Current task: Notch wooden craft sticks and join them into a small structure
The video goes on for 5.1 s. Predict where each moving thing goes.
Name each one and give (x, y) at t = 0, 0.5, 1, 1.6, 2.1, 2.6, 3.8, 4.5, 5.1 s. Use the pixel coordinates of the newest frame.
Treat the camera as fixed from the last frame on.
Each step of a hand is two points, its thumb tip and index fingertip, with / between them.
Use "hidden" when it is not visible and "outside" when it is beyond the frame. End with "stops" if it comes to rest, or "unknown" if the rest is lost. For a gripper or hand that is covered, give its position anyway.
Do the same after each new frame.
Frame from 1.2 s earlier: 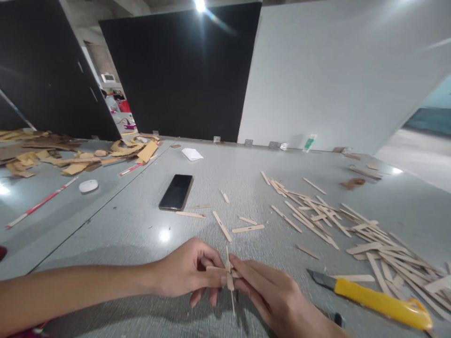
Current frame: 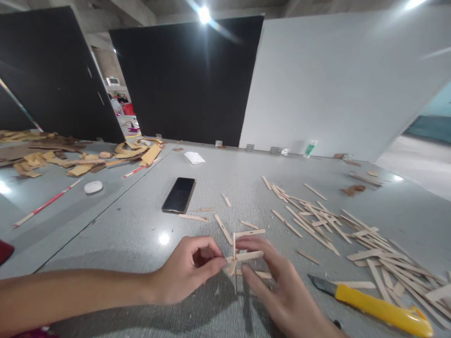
crossed craft stick structure: (235, 260) (229, 274) (227, 275) (236, 275) (233, 271) (233, 272) (234, 264) (231, 269) (231, 269)
left hand: (230, 258)/(219, 268) (235, 314)/(238, 254) (235, 301)/(234, 275) (227, 273)/(237, 269) (227, 271)/(233, 271) (226, 272)/(220, 265) (230, 263)/(230, 270) (232, 278)/(233, 273) (234, 279)/(226, 268)
right hand: (244, 262)/(236, 252) (233, 260)/(238, 282) (232, 267)/(236, 291) (240, 260)/(237, 273) (239, 272)/(236, 283) (242, 273)/(237, 280) (240, 260)/(236, 269) (238, 265)/(233, 275) (237, 264)/(237, 275)

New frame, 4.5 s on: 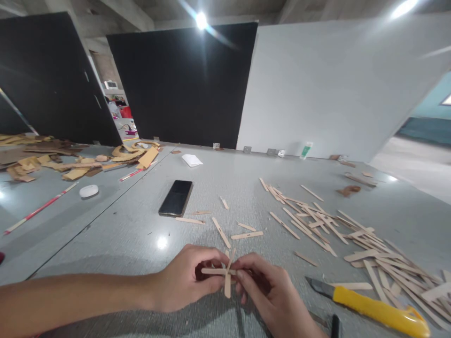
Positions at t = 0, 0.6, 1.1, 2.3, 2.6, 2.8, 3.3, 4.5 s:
crossed craft stick structure: (228, 272) (227, 273) (227, 269) (230, 268) (229, 262) (228, 257) (229, 258) (227, 262)
left hand: (228, 282)/(230, 276) (231, 283)/(223, 272) (232, 286)/(226, 258) (223, 269)/(219, 269) (224, 268)/(215, 260) (228, 284)/(213, 293) (221, 268)/(221, 285) (220, 262)/(225, 271)
right hand: (235, 269)/(230, 279) (234, 268)/(234, 279) (239, 271)/(232, 279) (240, 258)/(242, 271) (241, 256)/(244, 269) (238, 257)/(241, 269) (234, 260)/(229, 279) (224, 284)/(232, 308)

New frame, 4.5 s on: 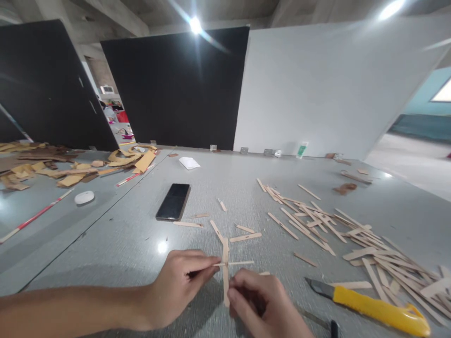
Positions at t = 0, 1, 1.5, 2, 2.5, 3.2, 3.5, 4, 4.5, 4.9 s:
crossed craft stick structure: (225, 265) (229, 268) (227, 275) (226, 277) (227, 275) (231, 263) (232, 265) (230, 268) (230, 274) (230, 272)
left hand: (218, 265)/(224, 274) (220, 264)/(217, 269) (223, 270)/(224, 282) (223, 274)/(225, 287) (223, 268)/(224, 279) (230, 272)/(226, 288) (228, 270)/(228, 289) (223, 266)/(224, 282) (226, 273)/(224, 290) (224, 272)/(221, 294)
right hand: (223, 288)/(231, 313) (238, 261)/(234, 263) (230, 269)/(228, 285) (228, 272)/(226, 290) (228, 268)/(226, 285) (239, 257)/(235, 257) (237, 267)/(233, 251) (235, 272)/(230, 265) (243, 278)/(237, 290) (246, 273)/(240, 290)

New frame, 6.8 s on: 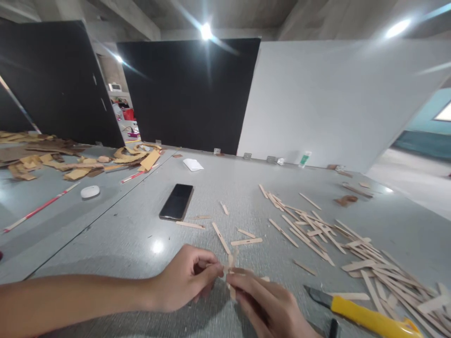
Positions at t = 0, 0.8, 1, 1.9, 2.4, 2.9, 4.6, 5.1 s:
crossed craft stick structure: (228, 272) (231, 275) (233, 271) (209, 228) (208, 226) (208, 228) hidden hidden
slotted craft stick: (248, 283) (248, 283) (248, 283) (248, 283) (244, 276) (238, 286) (249, 295) (249, 295)
left hand: (226, 263)/(219, 287) (230, 269)/(212, 300) (230, 271)/(213, 301) (207, 233)/(208, 251) (206, 231)/(206, 247) (204, 233)/(198, 250) unknown
right hand: (241, 290)/(224, 283) (240, 293)/(229, 295) (243, 290)/(231, 293) (267, 257)/(262, 252) (252, 270)/(249, 281) (235, 273)/(245, 293) (231, 271)/(241, 295) (229, 269)/(241, 292)

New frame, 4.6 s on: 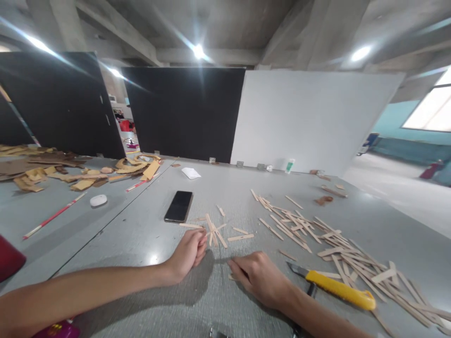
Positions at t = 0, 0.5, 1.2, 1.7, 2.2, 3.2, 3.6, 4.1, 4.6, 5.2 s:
crossed craft stick structure: hidden hidden (215, 233) (212, 224) (212, 226) (212, 223) (213, 227) (213, 228) (210, 223) (201, 218)
slotted craft stick: (227, 261) (224, 259) (246, 214) (228, 235) (227, 233) (236, 233) (244, 212) (244, 236) stops
right hand: (228, 258)/(237, 279) (227, 258)/(237, 277) (254, 226)/(253, 234) (236, 247)/(232, 257) (234, 249)/(231, 260) (242, 246)/(237, 252) (246, 244)/(239, 234) (252, 240)/(246, 241) (277, 232)/(278, 243) (310, 263)/(311, 257)

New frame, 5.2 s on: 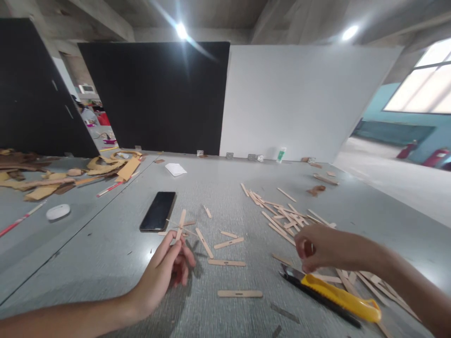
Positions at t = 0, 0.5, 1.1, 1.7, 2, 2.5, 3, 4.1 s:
crossed craft stick structure: (181, 226) (168, 223) (160, 209) (195, 236) (198, 239) (187, 224) (195, 237) (201, 248)
yellow utility knife: (335, 294) (335, 294) (305, 304) (342, 269) (310, 245) hidden hidden hidden
black pen: (321, 299) (321, 299) (321, 299) (321, 299) (295, 311) (288, 262) (269, 249) (262, 262)
left hand: (184, 237)/(185, 250) (176, 235)/(174, 249) (166, 222)/(167, 232) (190, 236)/(187, 251) (190, 241)/(189, 257) (183, 229)/(183, 244) (187, 236)/(188, 252) (190, 252)/(192, 259)
right hand: (306, 269)/(308, 261) (312, 280)/(303, 278) (315, 308)/(296, 298) (313, 238)/(313, 240) (298, 283)/(307, 283) (275, 240)/(265, 238) (275, 232)/(273, 239) (271, 244)/(268, 249)

